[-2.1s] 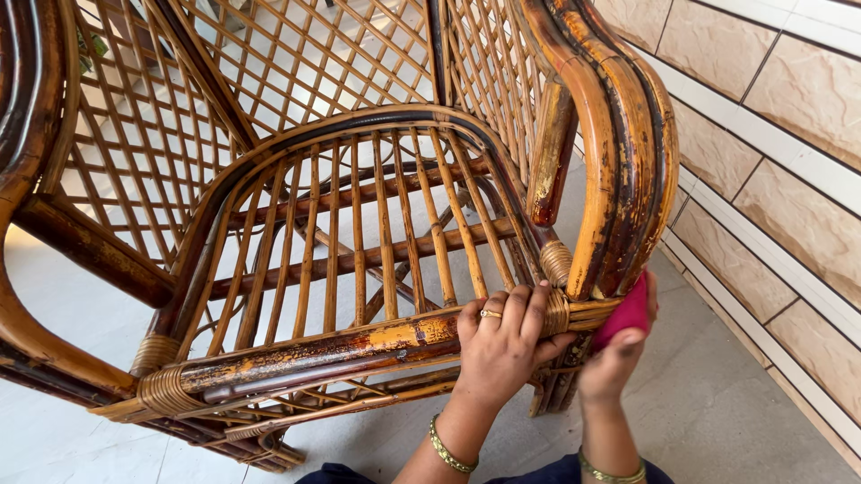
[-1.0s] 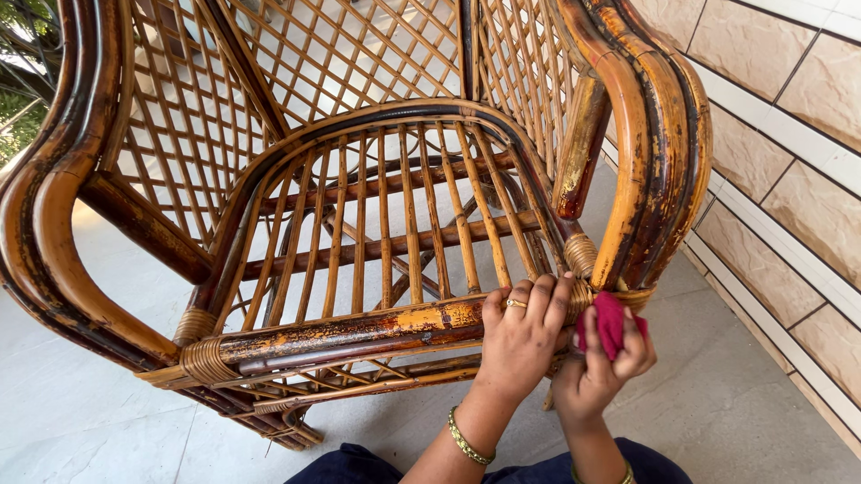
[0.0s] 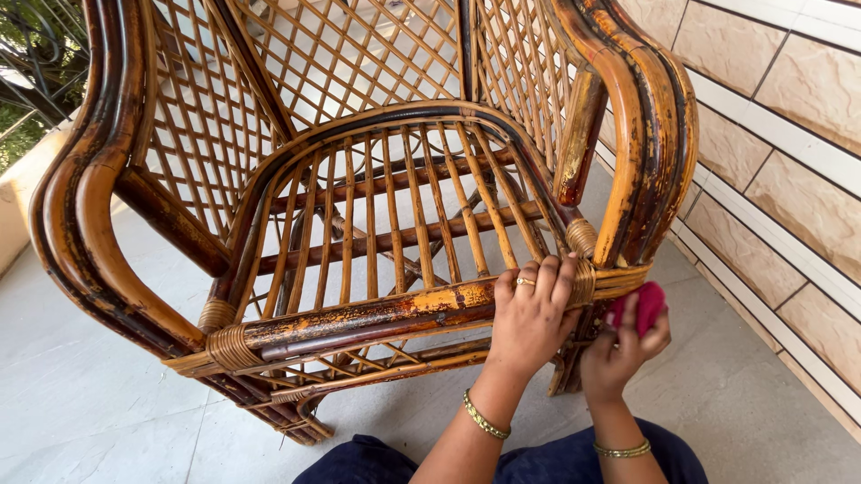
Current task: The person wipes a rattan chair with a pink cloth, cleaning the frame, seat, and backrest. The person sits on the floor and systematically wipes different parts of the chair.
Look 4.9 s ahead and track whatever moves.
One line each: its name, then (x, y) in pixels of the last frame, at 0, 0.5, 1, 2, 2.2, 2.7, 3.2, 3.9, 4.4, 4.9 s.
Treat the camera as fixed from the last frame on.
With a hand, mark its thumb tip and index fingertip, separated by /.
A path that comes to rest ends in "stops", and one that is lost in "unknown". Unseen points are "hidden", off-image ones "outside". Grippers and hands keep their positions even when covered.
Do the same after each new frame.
pink cloth: (640, 307) (614, 316) (612, 319) (611, 340) (611, 340) (601, 336) (626, 332) (594, 361) (589, 361) (567, 368)
left hand: (576, 309)/(567, 251) (578, 310)/(568, 254) (579, 308)/(568, 254) (604, 322)/(595, 319) (605, 318)/(592, 316) (538, 381)/(538, 376) (454, 407)/(452, 401) (435, 388)/(439, 377) (433, 391)/(437, 378) (471, 419)/(479, 409)
right hand: (617, 327)/(630, 294) (569, 333)/(611, 304) (561, 332)/(606, 306) (546, 350)/(605, 326) (542, 352)/(594, 324) (559, 347)/(600, 321) (594, 343)/(634, 316) (584, 363)/(613, 357) (585, 368)/(607, 353) (550, 364)/(592, 353)

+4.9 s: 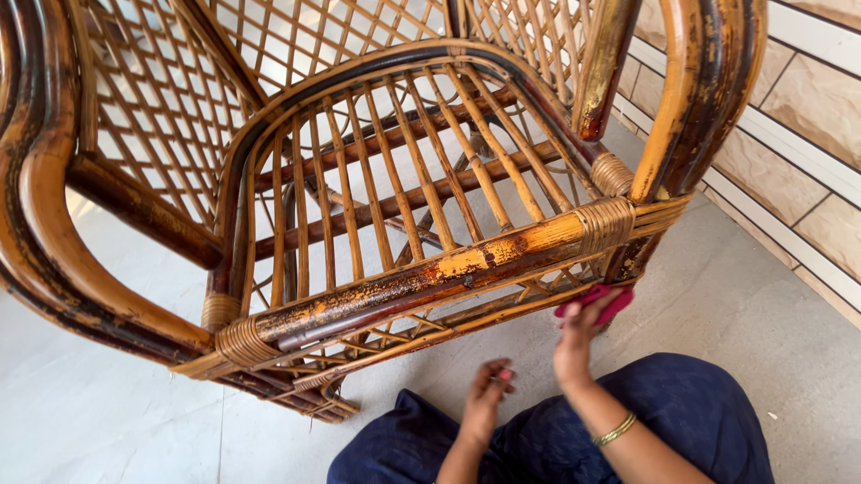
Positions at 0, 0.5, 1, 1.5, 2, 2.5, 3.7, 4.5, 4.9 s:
pink cloth: (597, 304) (558, 318) (540, 349) (581, 326) (538, 326) (451, 331) (429, 332) (454, 340) (394, 348)
left hand: (505, 372)/(509, 362) (606, 438)/(615, 418) (603, 427)/(601, 415) (537, 396)/(518, 365) (532, 477)/(521, 470) (571, 453)/(563, 447) (414, 360)/(419, 332) (415, 357)/(422, 334) (419, 362)/(428, 335)
right hand: (583, 302)/(619, 286) (538, 326)/(568, 300) (539, 352)/(542, 317) (570, 328)/(586, 298) (534, 334)/(538, 308) (461, 337)/(453, 315) (444, 338)/(425, 320) (463, 343)/(449, 327) (403, 348)/(384, 334)

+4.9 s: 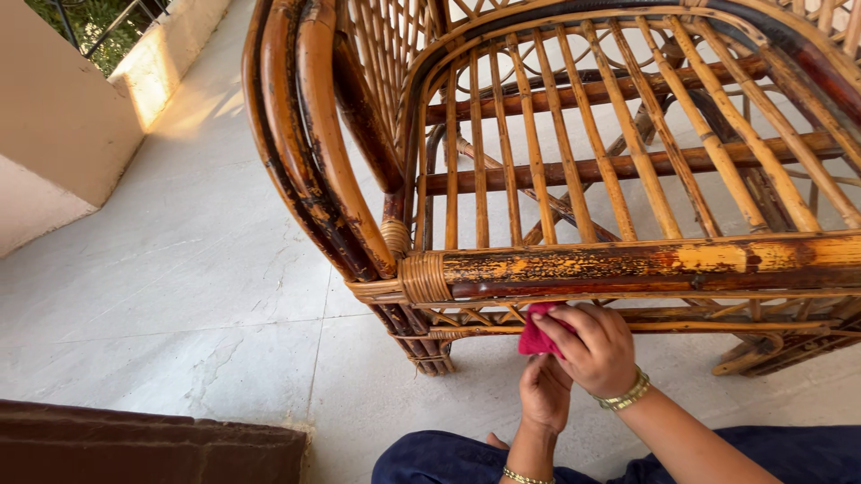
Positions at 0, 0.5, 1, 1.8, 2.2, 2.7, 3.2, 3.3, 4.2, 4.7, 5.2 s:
pink cloth: (541, 331) (532, 332) (522, 353) (464, 334) (479, 348) (459, 351) (482, 352) (511, 347) (611, 337) (666, 331) (756, 336)
left hand: (541, 352)/(553, 325) (542, 351)/(556, 328) (513, 355)/(536, 326) (490, 354)/(505, 324) (491, 350)/(509, 331) (495, 356)/(516, 332) (489, 353)/(513, 330) (485, 352)/(508, 328) (551, 355)/(571, 326) (563, 359)/(583, 331) (641, 415)/(657, 392)
right hand: (547, 334)/(537, 312) (547, 335)/(538, 314) (529, 361)/(520, 342) (479, 345)/(463, 318) (490, 356)/(477, 333) (474, 358)/(454, 334) (488, 361)/(481, 334) (516, 360)/(509, 334) (617, 351)/(621, 320) (664, 345)/(672, 314) (750, 342)/(771, 327)

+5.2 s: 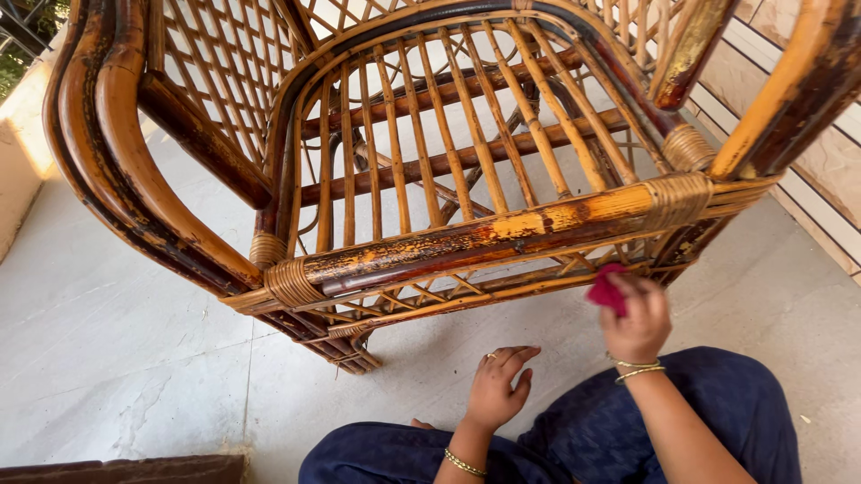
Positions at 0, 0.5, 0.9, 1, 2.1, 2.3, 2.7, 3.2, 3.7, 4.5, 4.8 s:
pink cloth: (608, 288) (585, 305) (586, 305) (598, 305) (663, 304) (604, 311) (617, 311) (603, 313) (557, 327) (494, 327) (434, 332)
left hand: (526, 374)/(535, 351) (547, 302)/(538, 267) (566, 293)/(547, 273) (564, 293)/(546, 273) (559, 299)/(548, 274) (555, 331)/(549, 298) (537, 367)/(522, 332) (536, 369)/(532, 341) (542, 317)/(546, 316) (473, 313)/(471, 312) (410, 321)/(406, 323)
right hand: (606, 294)/(615, 278) (582, 312)/(590, 290) (579, 311)/(591, 295) (590, 305)/(600, 289) (670, 287)/(676, 293) (598, 299)/(616, 292) (622, 293)/(624, 293) (613, 291)/(597, 297) (577, 320)/(601, 288) (569, 302)/(608, 266) (581, 293)/(612, 264)

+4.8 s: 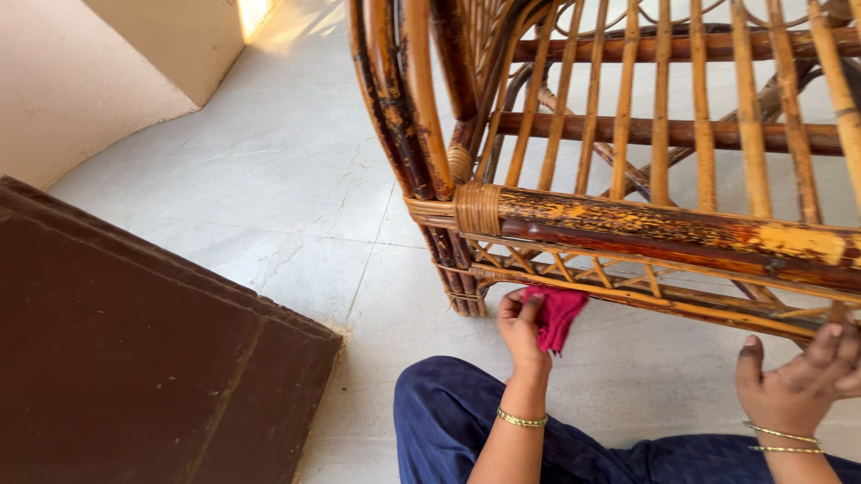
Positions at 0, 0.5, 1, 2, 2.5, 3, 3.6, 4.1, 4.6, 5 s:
pink cloth: (557, 315) (509, 295) (503, 293) (569, 318) (550, 314) (536, 308) (508, 299) (508, 300) (472, 293) (491, 283)
left hand: (536, 295)/(531, 295) (481, 280)/(480, 281) (481, 279)/(481, 283) (546, 294)/(541, 303) (523, 291)/(522, 297) (504, 291)/(504, 296) (480, 294)/(481, 295) (482, 293)/(481, 295) (451, 283)/(447, 284) (466, 279)/(456, 275)
right hand: (753, 344)/(832, 328) (761, 335)/(801, 328) (768, 341)/(792, 336) (763, 340)/(789, 332) (760, 340)/(807, 329) (766, 343)/(784, 347) (763, 345)/(791, 345) (763, 343)/(792, 346) (763, 349)/(806, 332) (757, 344)/(793, 327)

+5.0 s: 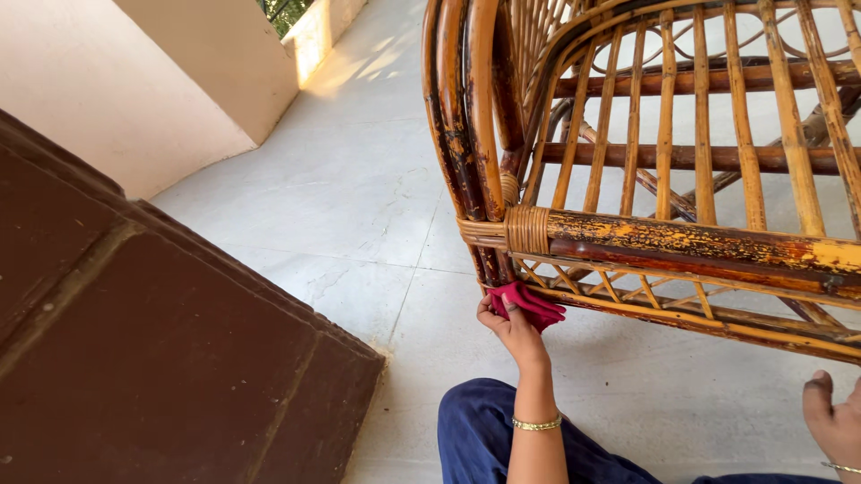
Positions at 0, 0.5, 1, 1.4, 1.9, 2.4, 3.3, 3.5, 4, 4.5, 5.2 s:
pink cloth: (527, 307) (536, 323) (730, 407) (849, 400) (858, 405) outside (807, 426) (768, 420) outside (838, 419) (802, 404)
left hand: (502, 302)/(493, 298) (518, 314)/(510, 313) (682, 396)/(684, 374) (678, 397)/(681, 380) (838, 392)/(857, 360) (841, 359)/(840, 339) (837, 359)/(835, 339) (836, 353)/(835, 333) (840, 356)/(839, 335) (836, 359)/(842, 335) (803, 405)/(780, 349)
right hand: (810, 376)/(848, 358) (759, 388)/(809, 355) (737, 390)/(740, 381) outside outside outside (838, 407)/(844, 407) (797, 413)/(801, 414) outside outside (794, 405)/(795, 378)

